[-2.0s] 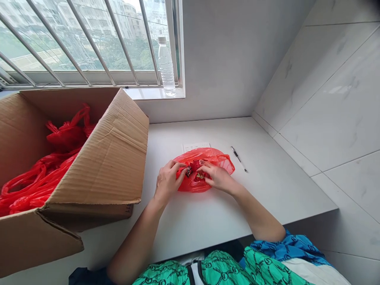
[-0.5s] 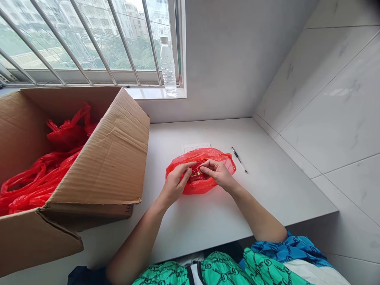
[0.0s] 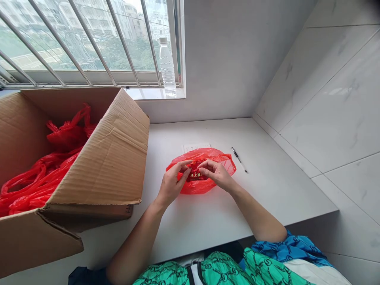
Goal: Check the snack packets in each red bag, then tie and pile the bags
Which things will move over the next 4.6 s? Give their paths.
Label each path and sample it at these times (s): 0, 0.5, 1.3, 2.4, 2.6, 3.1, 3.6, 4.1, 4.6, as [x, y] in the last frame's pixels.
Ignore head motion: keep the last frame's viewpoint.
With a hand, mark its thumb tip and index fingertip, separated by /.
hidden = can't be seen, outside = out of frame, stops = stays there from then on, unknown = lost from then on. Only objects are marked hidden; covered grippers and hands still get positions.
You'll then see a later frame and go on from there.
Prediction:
small red and gold snack packet: hidden hidden [201, 166] [194, 167] [194, 169] [196, 169] [196, 174] stops
left hand: [189, 170]/[192, 163] [187, 170]/[190, 164] [190, 172]/[193, 162] [187, 169]/[187, 159] [186, 168]/[187, 159] [187, 169]/[188, 159] [187, 171]/[192, 161] [188, 171]/[191, 161] [175, 173]/[181, 168]
right hand: [200, 170]/[199, 171] [201, 173]/[201, 174] [201, 165]/[205, 167] [197, 171]/[198, 169] [197, 170]/[197, 170] [200, 167]/[199, 172] [200, 167]/[201, 172] [200, 168]/[201, 174] [231, 157]/[228, 160]

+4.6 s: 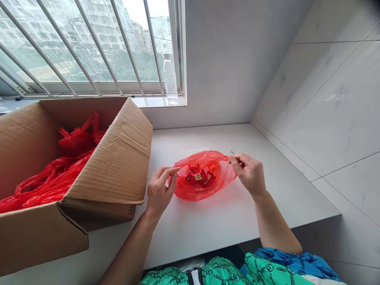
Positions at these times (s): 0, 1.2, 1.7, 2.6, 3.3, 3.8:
red plastic bag of snacks: [202, 175] [200, 176] [203, 169] [198, 181] [202, 184] [200, 184]
left hand: [177, 174]/[182, 170] [201, 158]/[215, 156] [200, 164]/[199, 159] [188, 159]/[194, 160] [186, 178]/[186, 172] [192, 183]/[194, 171]
right hand: [230, 160]/[227, 162] [190, 167]/[187, 141] [203, 144]/[194, 146] [211, 173]/[203, 175] [217, 193]/[218, 167] [198, 185]/[197, 167]

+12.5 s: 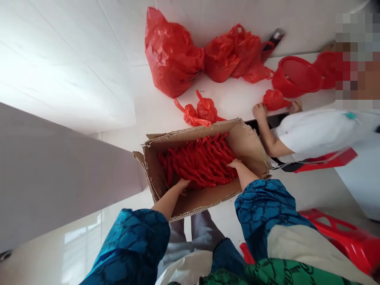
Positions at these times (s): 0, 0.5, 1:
left hand: [195, 177]/[190, 177] [207, 172]/[202, 173] [195, 176]/[190, 172]

